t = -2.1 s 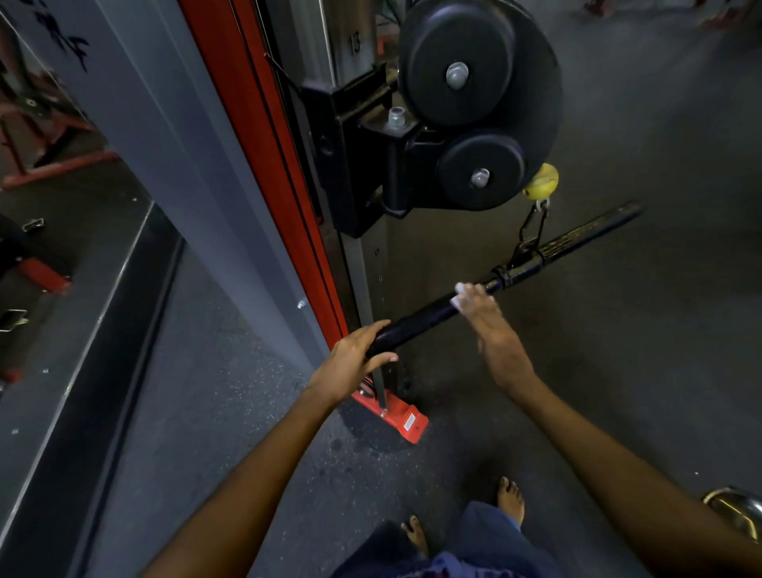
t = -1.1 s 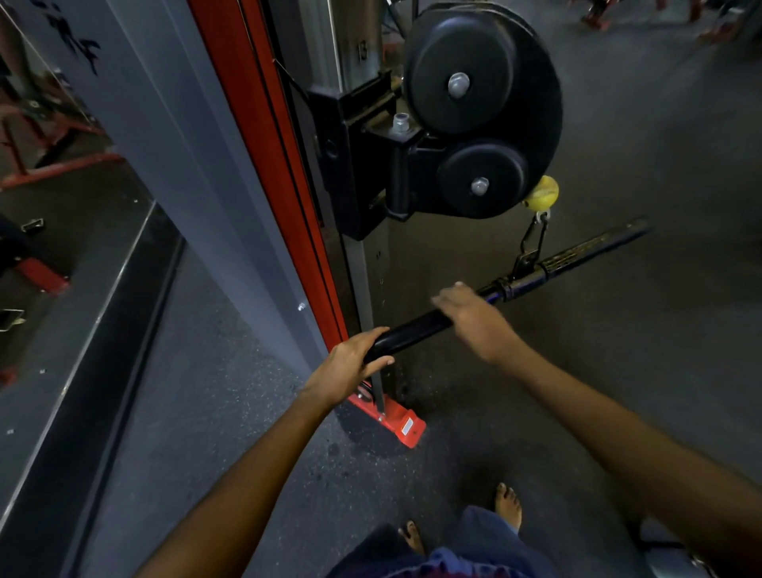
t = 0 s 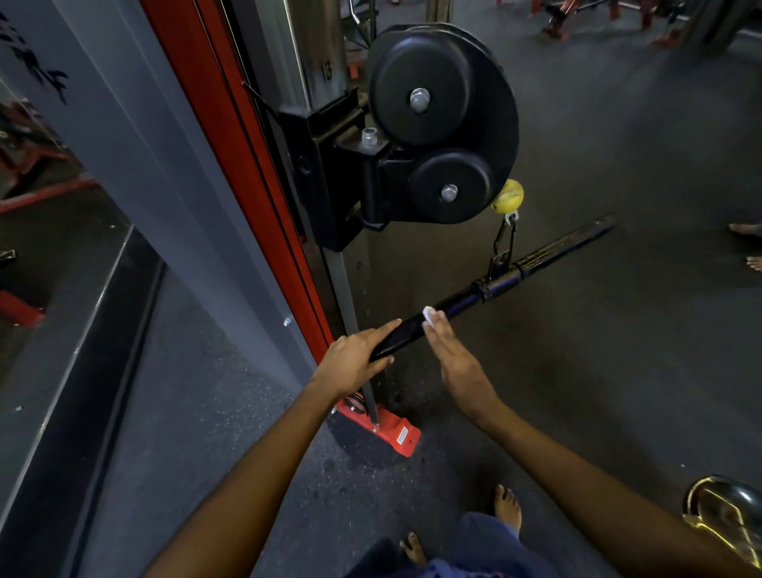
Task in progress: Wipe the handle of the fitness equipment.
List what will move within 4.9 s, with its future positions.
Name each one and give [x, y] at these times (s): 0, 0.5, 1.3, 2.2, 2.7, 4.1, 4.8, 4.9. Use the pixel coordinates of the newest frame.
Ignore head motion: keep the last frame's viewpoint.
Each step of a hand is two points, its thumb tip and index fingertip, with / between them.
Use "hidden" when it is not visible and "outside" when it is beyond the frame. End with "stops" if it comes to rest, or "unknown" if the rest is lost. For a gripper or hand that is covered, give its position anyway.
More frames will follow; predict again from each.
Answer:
small white wipe: [429, 315] [445, 329] [443, 328] [462, 277] [471, 275] [510, 269] [550, 248] [556, 245]
left hand: [390, 354]/[397, 311] [388, 349]/[394, 307] [394, 349]/[399, 305] [391, 344]/[396, 301] [389, 351]/[393, 306] [456, 315]/[465, 275] [456, 321]/[466, 282] [457, 321]/[467, 281]
right hand: [454, 347]/[439, 314] [464, 336]/[445, 327] [443, 325]/[430, 307] [463, 299]/[451, 282] [480, 299]/[467, 278] [521, 302]/[510, 278] [547, 269]/[536, 254] [572, 259]/[564, 241]

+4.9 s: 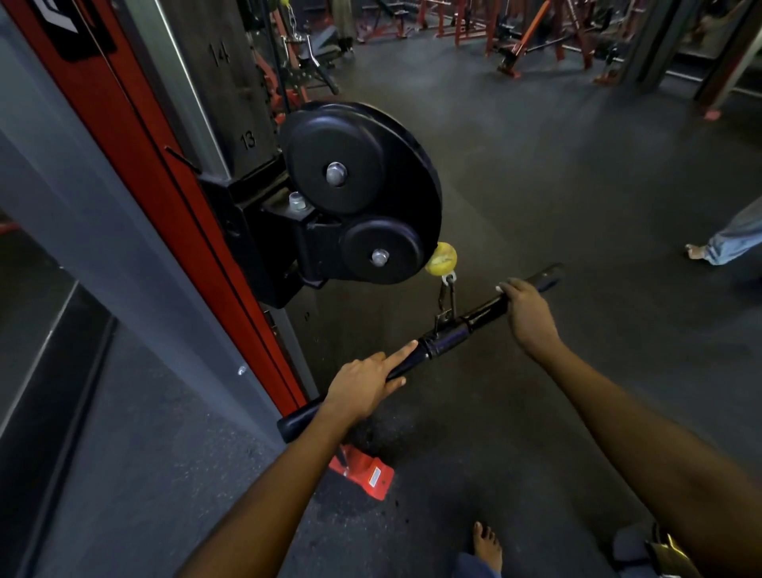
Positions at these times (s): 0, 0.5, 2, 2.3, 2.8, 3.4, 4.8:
small white wipe: [501, 288] hidden [504, 316] [484, 296] [496, 289] [508, 281] [531, 264]
black straight bar handle: [446, 337] [446, 339] [442, 335] [442, 339] [441, 341] [440, 345] [422, 354]
left hand: [405, 374]/[413, 331] [404, 376]/[412, 335] [404, 372]/[412, 331] [404, 375]/[412, 334] [403, 379]/[410, 340] [417, 388]/[416, 343] [466, 351]/[466, 312]
right hand: [517, 302]/[508, 285] [483, 328]/[468, 308] [506, 325]/[497, 318] [517, 316]/[497, 289] [491, 320]/[479, 306] [530, 305]/[503, 288] [550, 295]/[527, 266]

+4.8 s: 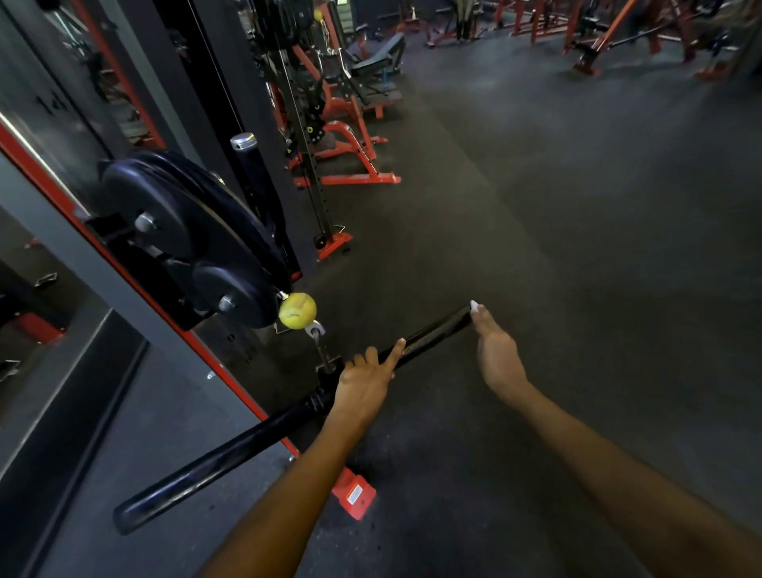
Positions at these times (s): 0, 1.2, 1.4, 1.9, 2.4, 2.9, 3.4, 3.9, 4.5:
small white wipe: [474, 306] [454, 347] [477, 328] [441, 354] [466, 325] [485, 321] [487, 327] [497, 308] [434, 339]
left hand: [386, 395]/[392, 353] [402, 364]/[407, 328] [398, 381]/[402, 339] [396, 385]/[400, 341] [397, 376]/[399, 338] [394, 375]/[402, 337] [393, 394]/[396, 351] [393, 391]/[397, 346] [393, 394]/[400, 354]
right hand: [492, 345]/[471, 308] [460, 347]/[456, 337] [467, 334]/[470, 322] [454, 351]/[441, 339] [469, 329]/[460, 325] [479, 329]/[473, 319] [481, 331]/[477, 312] [493, 325]/[482, 303] [464, 344]/[446, 320]

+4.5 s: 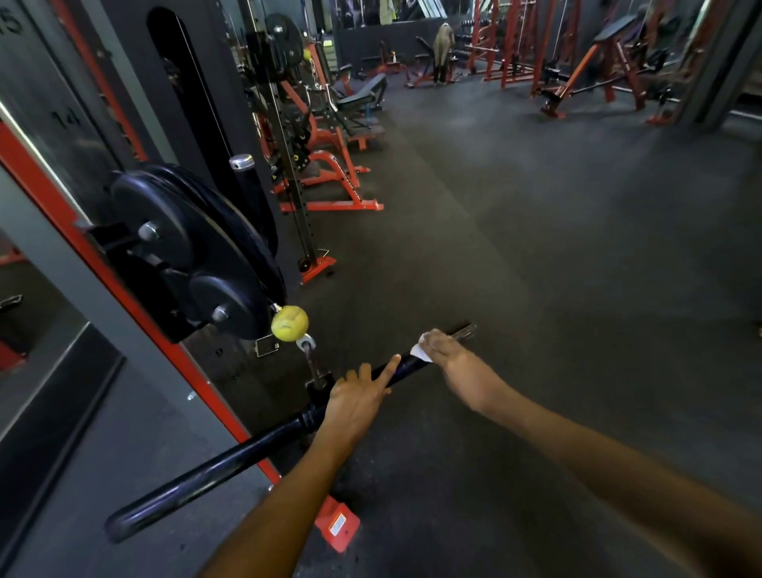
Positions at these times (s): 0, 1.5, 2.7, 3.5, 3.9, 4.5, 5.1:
small white wipe: [421, 350] [454, 335] [424, 328] [324, 193] [243, 168] hidden hidden
black swivel double pulley: [196, 251] [196, 251] [196, 251] [187, 238] [188, 257] [188, 271] [185, 267]
left hand: [382, 407]/[389, 366] [374, 424]/[382, 378] [385, 384]/[381, 350] [224, 190]/[159, 148] [209, 194]/[160, 164] [208, 203]/[156, 170] [207, 197]/[155, 166]
right hand: [450, 354]/[432, 332] [447, 359]/[437, 332] [427, 326]/[434, 328] [323, 200]/[341, 202] [265, 168]/[242, 168] [287, 250]/[276, 252] [261, 201]/[245, 198]

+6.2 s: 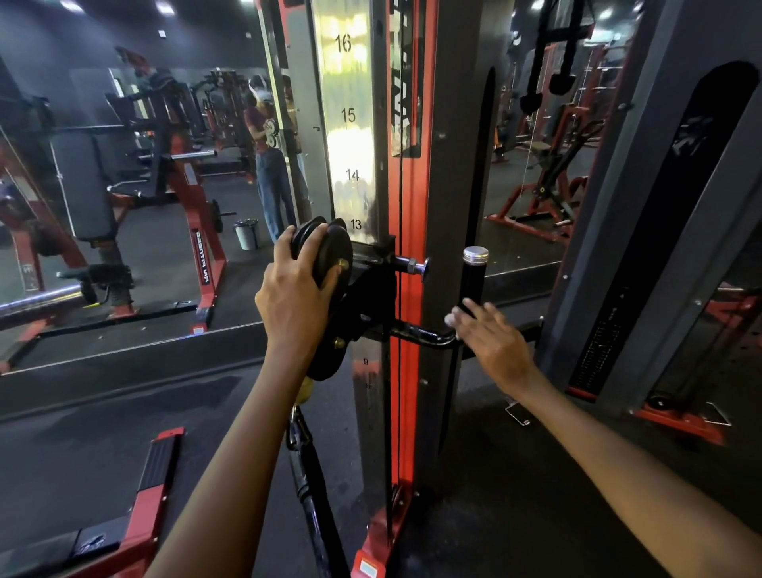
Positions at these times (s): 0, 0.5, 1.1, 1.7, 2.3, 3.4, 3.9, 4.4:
small white wipe: [450, 319] [415, 326] [414, 322] hidden hidden hidden hidden hidden
right hand: [478, 331]/[457, 313] [420, 339]/[419, 330] [423, 339]/[415, 342] [412, 340]/[406, 321] [400, 349]/[385, 331] [446, 366]/[436, 360] [436, 336]/[432, 327] [470, 351]/[463, 329]

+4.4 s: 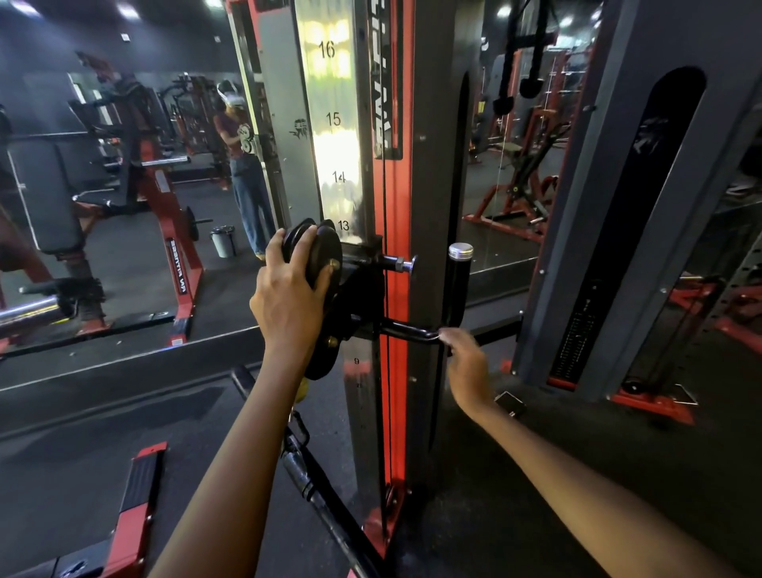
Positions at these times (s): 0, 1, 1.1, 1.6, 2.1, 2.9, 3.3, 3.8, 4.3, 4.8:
small white wipe: hidden [474, 288] [474, 279] [401, 343] [454, 343] [466, 319] [464, 327] [398, 343] hidden hidden
right hand: [461, 345]/[452, 324] [472, 294]/[472, 272] [473, 285]/[475, 261] [415, 350]/[410, 345] [454, 330]/[449, 319] [462, 320]/[463, 302] [460, 329]/[461, 312] [412, 347]/[406, 348] [443, 300]/[425, 277] [426, 346]/[421, 342]

